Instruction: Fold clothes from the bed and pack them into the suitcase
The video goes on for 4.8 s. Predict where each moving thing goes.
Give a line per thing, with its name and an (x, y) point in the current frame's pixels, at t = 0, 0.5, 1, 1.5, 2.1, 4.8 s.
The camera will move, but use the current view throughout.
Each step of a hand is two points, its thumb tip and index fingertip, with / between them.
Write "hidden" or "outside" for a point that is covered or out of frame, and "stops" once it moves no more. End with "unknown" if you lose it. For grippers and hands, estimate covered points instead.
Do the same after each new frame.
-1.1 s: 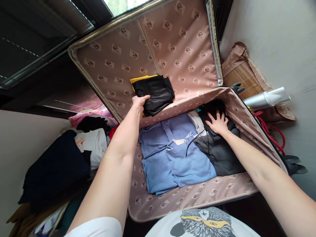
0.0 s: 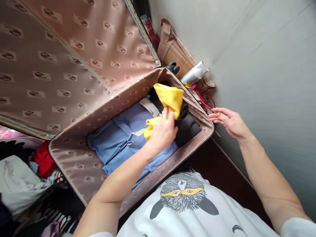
yellow and black folded clothes: (169, 109) (184, 119) (173, 123) (160, 110) (157, 104) (147, 121)
folded navy garment: (4, 214) (4, 214) (4, 214) (4, 214) (4, 214) (105, 156)
left hand: (176, 128)/(175, 116) (183, 141)/(185, 129) (177, 140)/(179, 134) (148, 104)/(141, 97) (173, 120)/(164, 106) (78, 163)/(71, 157)
right hand: (216, 113)/(210, 110) (193, 129)/(186, 123) (193, 122)/(192, 123) (166, 95)/(161, 86) (167, 105)/(168, 95) unknown

